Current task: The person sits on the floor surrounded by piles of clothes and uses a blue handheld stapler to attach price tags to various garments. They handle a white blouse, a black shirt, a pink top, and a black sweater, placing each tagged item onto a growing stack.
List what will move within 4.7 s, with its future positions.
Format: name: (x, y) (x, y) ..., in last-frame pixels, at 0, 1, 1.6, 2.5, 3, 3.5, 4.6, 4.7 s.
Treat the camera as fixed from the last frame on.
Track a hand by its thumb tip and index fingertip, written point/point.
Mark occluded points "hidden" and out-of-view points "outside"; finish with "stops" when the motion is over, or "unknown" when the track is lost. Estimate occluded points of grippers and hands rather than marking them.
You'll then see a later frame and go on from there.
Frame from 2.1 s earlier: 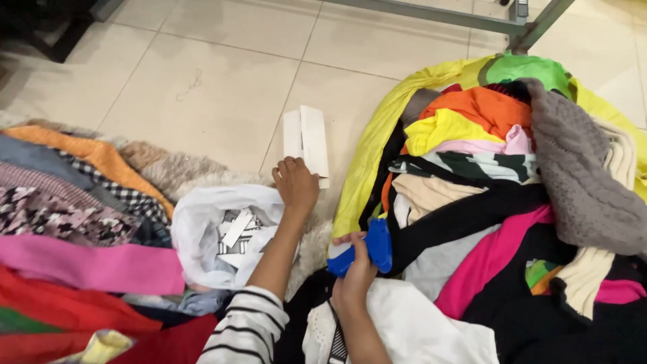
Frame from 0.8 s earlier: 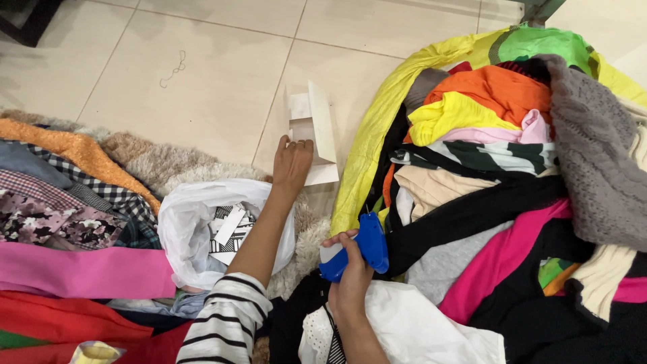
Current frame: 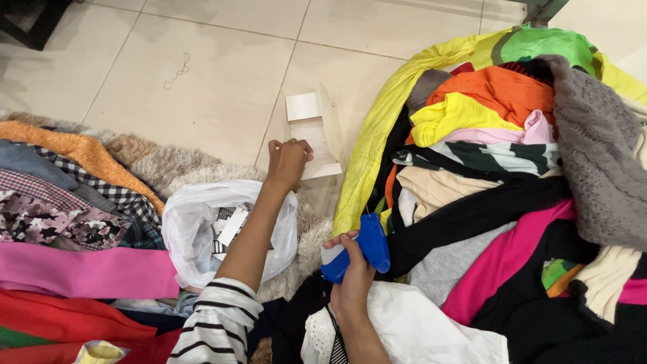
blue tagging gun: (371, 245) (334, 265) (323, 269) (333, 249) (311, 254) outside outside outside
clear plastic fastener strip: hidden (287, 260) (278, 277) (221, 280) (239, 307) outside outside outside
left hand: (309, 157)/(309, 158) (288, 262)/(283, 256) (276, 275)/(279, 269) (204, 280)/(206, 277) (215, 299)/(226, 287) outside outside outside
right hand: (344, 240)/(347, 235) (288, 271)/(310, 266) (280, 288)/(300, 274) (299, 261)/(311, 252) (283, 263)/(294, 259) outside/(302, 358) outside outside

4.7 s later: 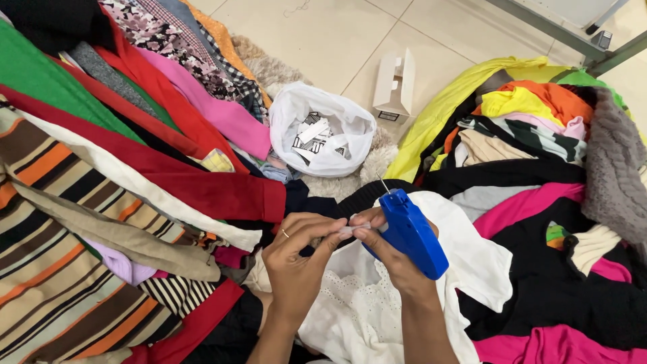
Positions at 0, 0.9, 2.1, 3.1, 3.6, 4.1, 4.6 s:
blue tagging gun: (409, 233) (402, 254) (387, 264) (405, 253) (403, 255) (402, 258) (376, 260)
clear plastic fastener strip: (347, 232) (341, 232) (346, 217) (339, 233) (336, 233) (336, 235) (319, 237)
left hand: (344, 238)/(342, 225) (339, 237)/(335, 221) (350, 249)/(335, 224) (341, 244)/(337, 225) (343, 243)/(336, 229) (339, 244)/(334, 232) (334, 240)/(328, 231)
right hand: (357, 235)/(375, 226) (346, 243)/(369, 234) (340, 251)/(360, 241) (354, 234)/(375, 234) (351, 236)/(372, 235) (350, 240)/(371, 237) (337, 253)/(343, 242)

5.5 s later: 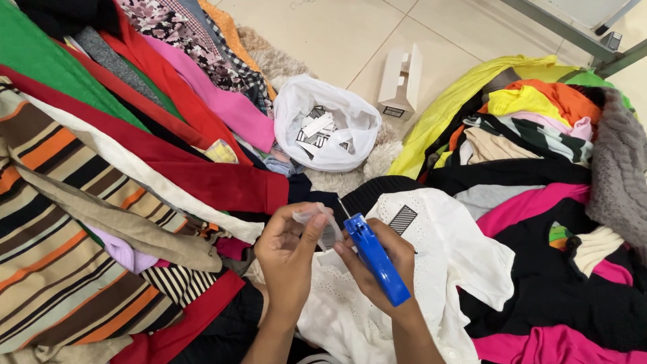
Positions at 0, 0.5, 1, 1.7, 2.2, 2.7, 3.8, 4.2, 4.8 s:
blue tagging gun: (376, 258) (376, 253) (367, 252) (367, 251) (366, 252) (360, 254) (461, 260) (488, 258) (424, 205)
clear plastic fastener strip: (318, 222) (305, 216) (296, 206) (321, 226) (319, 227) (313, 231) (447, 218) (470, 217) (409, 164)
white eyelet blouse: (378, 313) (378, 313) (378, 313) (378, 313) (378, 313) (378, 313) (378, 313) (395, 284) (401, 266)
left hand: (323, 221)/(316, 209) (334, 232)/(324, 216) (330, 219)/(316, 202) (342, 228)/(340, 217) (338, 228)/(333, 204) (334, 239)/(314, 210) (356, 226)/(356, 205) (375, 214)/(372, 218) (381, 193)/(379, 199)
right hand: (334, 248)/(344, 235) (335, 244)/(344, 233) (335, 244)/(345, 238) (340, 242)/(350, 228) (339, 242)/(349, 228) (338, 244)/(347, 233) (421, 251)/(426, 252) (449, 254)/(465, 253) (405, 208)/(417, 200)

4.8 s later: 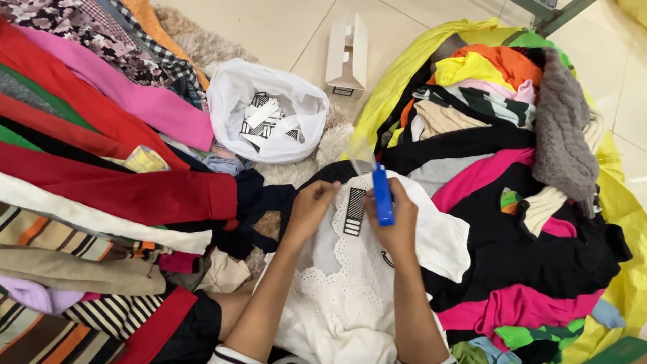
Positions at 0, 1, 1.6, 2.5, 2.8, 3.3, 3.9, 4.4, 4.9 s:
blue tagging gun: (382, 196) (387, 190) (380, 190) (384, 193) (382, 198) (378, 225) (372, 227) (370, 229) (367, 234)
clear plastic fastener strip: (362, 154) (362, 147) (354, 149) (363, 149) (361, 154) (364, 177) (358, 181) (360, 184) (360, 190)
white eyelet blouse: (359, 273) (355, 275) (354, 276) (356, 278) (355, 280) (352, 286) (350, 288) (349, 288) (345, 291)
black and white striped price tag: (354, 211) (351, 218) (344, 217) (350, 221) (345, 217) (340, 215) (336, 221) (332, 227) (332, 228)
left hand: (338, 185)/(337, 191) (340, 209)/(319, 205) (329, 200)/(324, 196) (346, 208)/(338, 190) (342, 203)/(335, 189) (335, 199)/(329, 188) (336, 202)/(321, 205) (336, 207)/(318, 218) (338, 208)/(323, 224)
right hand: (363, 201)/(374, 191) (358, 202)/(366, 196) (349, 201)/(358, 196) (355, 203)/(361, 197) (354, 197)/(363, 199) (354, 217)/(350, 232) (343, 215)/(340, 217) (340, 215)/(345, 208) (340, 219)/(345, 242)

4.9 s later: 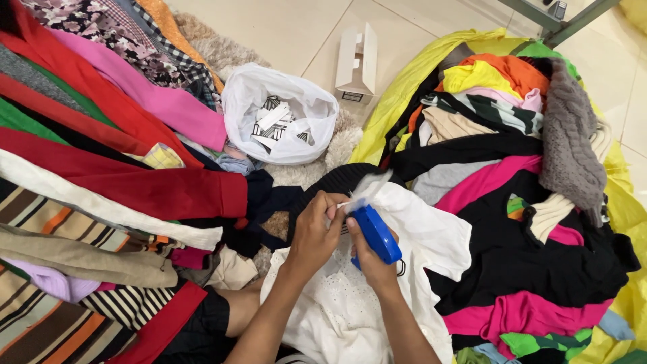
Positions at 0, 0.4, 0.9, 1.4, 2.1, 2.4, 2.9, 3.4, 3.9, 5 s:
blue tagging gun: (374, 234) (372, 234) (379, 237) (386, 235) (389, 236) (387, 237) (389, 238) (391, 239) (394, 192) (366, 133)
clear plastic fastener strip: (368, 190) (361, 188) (387, 189) (397, 186) (397, 189) (394, 191) (396, 191) (398, 191) (366, 154) hidden
white eyelet blouse: (354, 285) (352, 286) (351, 287) (350, 286) (352, 284) (352, 285) (353, 285) (354, 286) (359, 289) (236, 317)
black and white striped price tag: (343, 222) (336, 209) (330, 212) (340, 224) (349, 228) (349, 229) (350, 230) (347, 228) (349, 236) (214, 264)
left hand: (347, 207)/(332, 222) (332, 192)/(317, 207) (327, 193)/(306, 202) (333, 194)/(306, 203) (338, 199)/(319, 194) (342, 204)/(316, 194) (338, 201)/(314, 195) (333, 196)/(319, 200) (344, 208)/(336, 204) (64, 340)/(84, 305)
right hand: (348, 218)/(353, 240) (345, 227)/(348, 227) (345, 233)/(352, 220) (349, 229)/(360, 232) (357, 232)/(366, 232) (356, 233)/(364, 231) (359, 234)/(366, 233) (356, 230)/(366, 234) (365, 206)/(372, 192) (328, 143)/(335, 128)

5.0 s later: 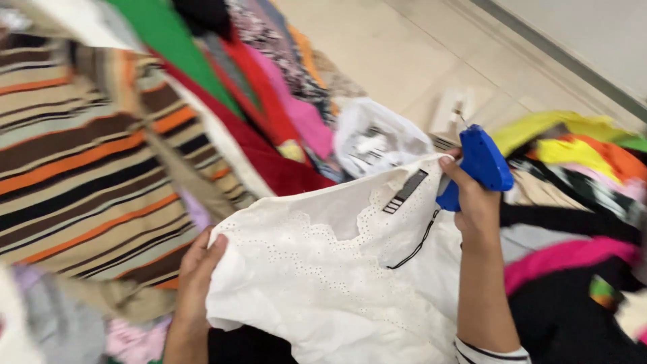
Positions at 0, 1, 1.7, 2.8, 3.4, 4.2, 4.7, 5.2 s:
blue tagging gun: (482, 162) outside outside outside (161, 2) (394, 203) (585, 290) outside
clear plastic fastener strip: hidden hidden outside outside (218, 14) (373, 163) (602, 242) outside
white eyelet blouse: (339, 273) (106, 208) (120, 132) (20, 112) (65, 131) (152, 144) hidden hidden
black and white striped price tag: (405, 191) (94, 49) outside outside outside hidden hidden hidden
left hand: (222, 242)/(233, 226) outside outside (176, 108)/(140, 77) (213, 164)/(167, 120) (347, 273)/(350, 259) (504, 292)/(510, 291) (547, 333)/(520, 317)
right hand: (447, 162)/(455, 152) outside outside outside (140, 16)/(140, 12) (375, 213)/(376, 200) (562, 281)/(568, 280) outside

